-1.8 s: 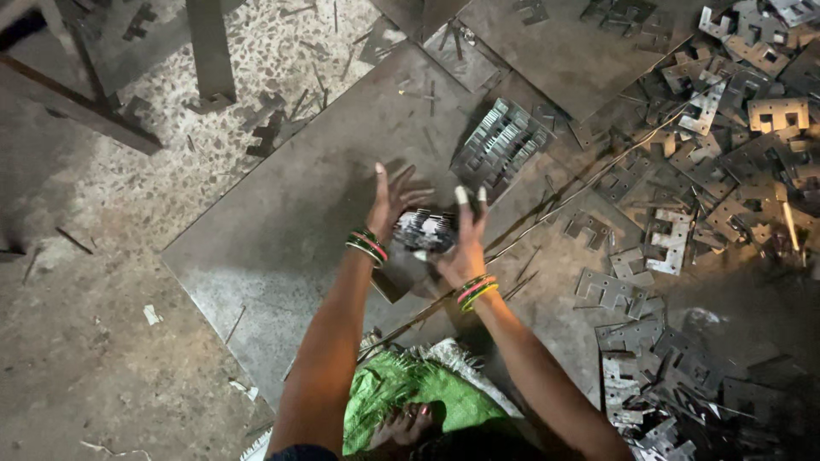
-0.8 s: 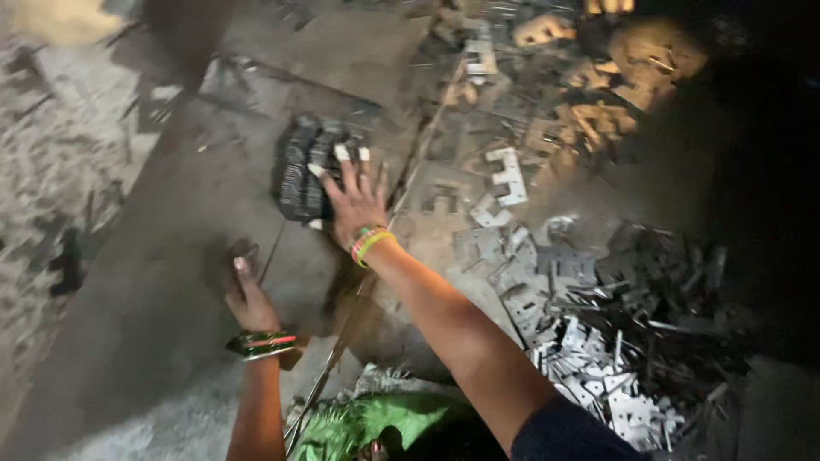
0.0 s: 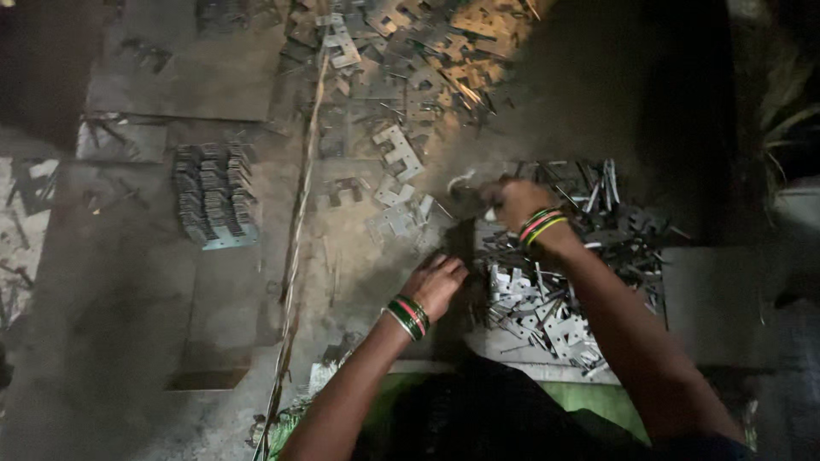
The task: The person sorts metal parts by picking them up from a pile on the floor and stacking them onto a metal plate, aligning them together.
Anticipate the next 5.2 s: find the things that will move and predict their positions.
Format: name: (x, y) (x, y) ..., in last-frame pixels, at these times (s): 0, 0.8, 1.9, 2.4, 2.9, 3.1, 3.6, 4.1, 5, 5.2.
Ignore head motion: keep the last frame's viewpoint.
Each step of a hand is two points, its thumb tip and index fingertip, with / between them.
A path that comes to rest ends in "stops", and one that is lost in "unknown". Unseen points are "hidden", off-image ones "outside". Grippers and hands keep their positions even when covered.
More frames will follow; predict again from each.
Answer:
loose bunch of E-shaped metal plates: hidden (409, 278) (409, 280) (391, 273) (352, 281) (352, 282) (355, 287) (356, 290) (355, 285) (355, 284)
E-shaped metal plate: hidden (517, 210) (515, 204) (439, 241) hidden hidden hidden hidden hidden hidden
left hand: (447, 289)/(463, 274) (408, 297)/(394, 263) (390, 266)/(402, 255) (358, 253)/(390, 250) (328, 270)/(349, 259) (329, 269)/(353, 262) (345, 275)/(347, 263) (324, 273)/(358, 262) (349, 269)/(355, 268) (353, 267)/(359, 274)
right hand: (502, 208)/(498, 198) (541, 199)/(551, 193) (526, 203)/(501, 190) (460, 222)/(452, 189) (402, 217)/(391, 203) (398, 221)/(374, 194) (416, 228)/(407, 209) (400, 227)/(402, 212) (478, 213)/(490, 210) (560, 152)/(580, 158)

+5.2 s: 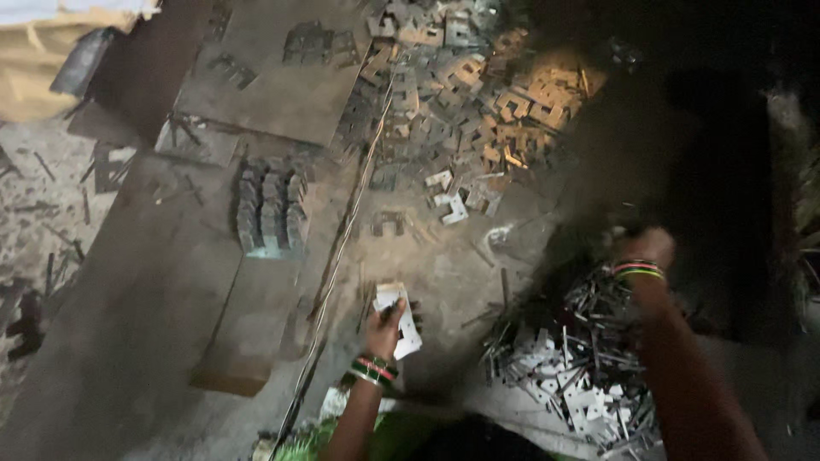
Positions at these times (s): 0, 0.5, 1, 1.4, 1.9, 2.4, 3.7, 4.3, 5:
loose bunch of E-shaped metal plates: (398, 320) (399, 317) (401, 315) (403, 309) (404, 310) (430, 326) (406, 318) (411, 325) (422, 329)
left hand: (401, 304)/(404, 312) (405, 316)/(398, 317) (407, 301)/(406, 315) (407, 307)/(400, 303) (409, 298)/(409, 310) (402, 295)/(421, 294) (375, 292)/(413, 295) (378, 293)/(419, 296) (392, 292)/(429, 301)
right hand: (617, 231)/(638, 240) (580, 139)/(586, 139) (535, 197)/(552, 200) (524, 137)/(537, 125) (509, 231)/(495, 214) (508, 256)/(528, 258) (467, 211)/(464, 193) (490, 252)/(478, 230) (535, 250)/(539, 214)

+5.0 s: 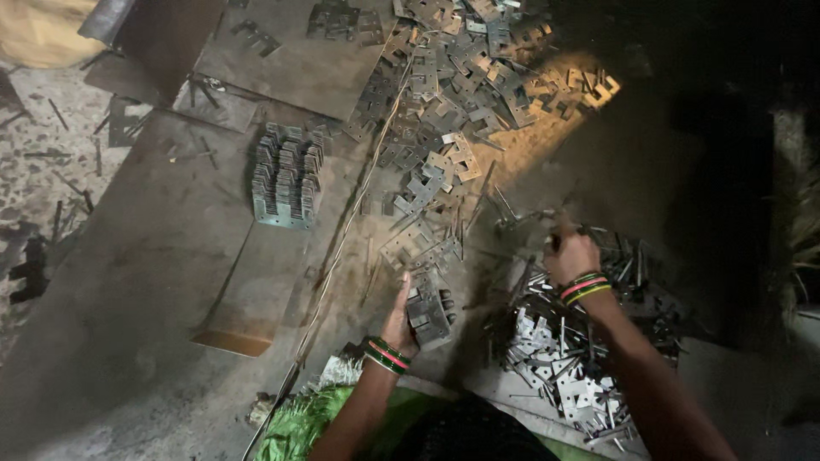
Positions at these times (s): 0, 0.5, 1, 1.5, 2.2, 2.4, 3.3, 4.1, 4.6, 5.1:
loose bunch of E-shaped metal plates: (429, 315) (420, 304) (412, 306) (399, 306) (391, 300) (400, 300) (408, 310) (404, 316) (410, 309) (410, 312)
left hand: (404, 275)/(438, 288) (382, 278)/(418, 275) (366, 273)/(405, 271) (346, 274)/(395, 268) (339, 274)/(389, 269) (365, 274)/(396, 270) (388, 280)/(412, 293) (378, 280)/(409, 287) (382, 285)/(401, 291) (394, 287)/(414, 291)
right hand: (549, 250)/(559, 214) (485, 204)/(506, 166) (477, 264)/(475, 241) (489, 227)/(488, 203) (459, 256)/(465, 226) (453, 223)/(453, 191) (478, 270)/(499, 260) (448, 272)/(445, 242) (466, 289)/(446, 253) (478, 284)/(467, 259)

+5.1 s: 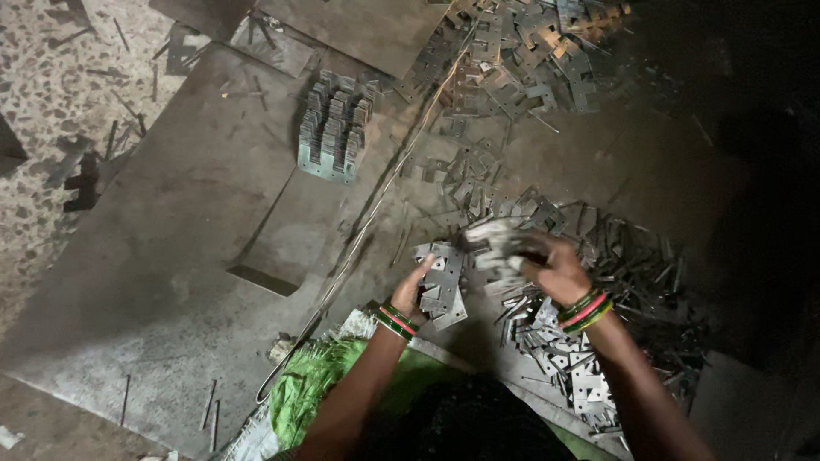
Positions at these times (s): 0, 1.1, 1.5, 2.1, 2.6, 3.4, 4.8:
E-shaped metal plate: hidden hidden hidden (504, 202) (480, 260) hidden hidden
left hand: (430, 257)/(446, 264) (427, 260)/(450, 264) (435, 281)/(449, 282) (434, 274)/(451, 275) (423, 261)/(441, 263) (409, 261)/(431, 260) (423, 270)/(439, 270)
right hand: (517, 265)/(509, 239) (537, 257)/(545, 237) (549, 229)/(561, 221) (506, 224)/(503, 189) (514, 263)/(505, 237) (492, 226)/(492, 206) (519, 216)/(518, 195)

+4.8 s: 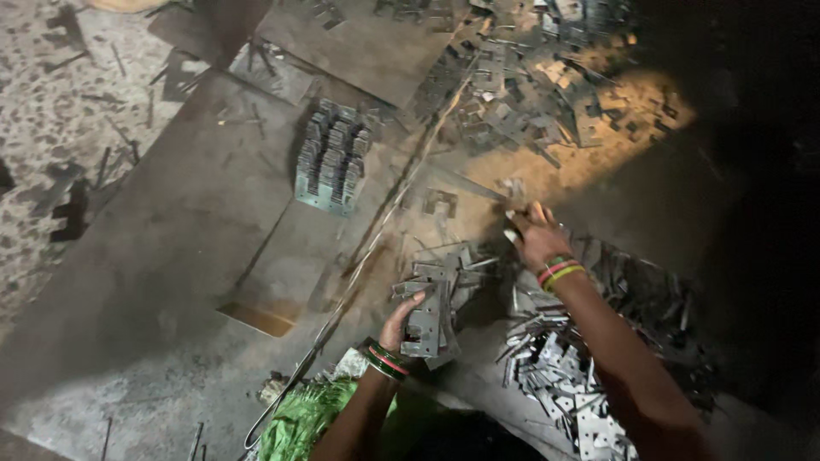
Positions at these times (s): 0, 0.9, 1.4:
right hand: (513, 238)/(511, 216) (547, 322)/(548, 273) (558, 314)/(557, 295)

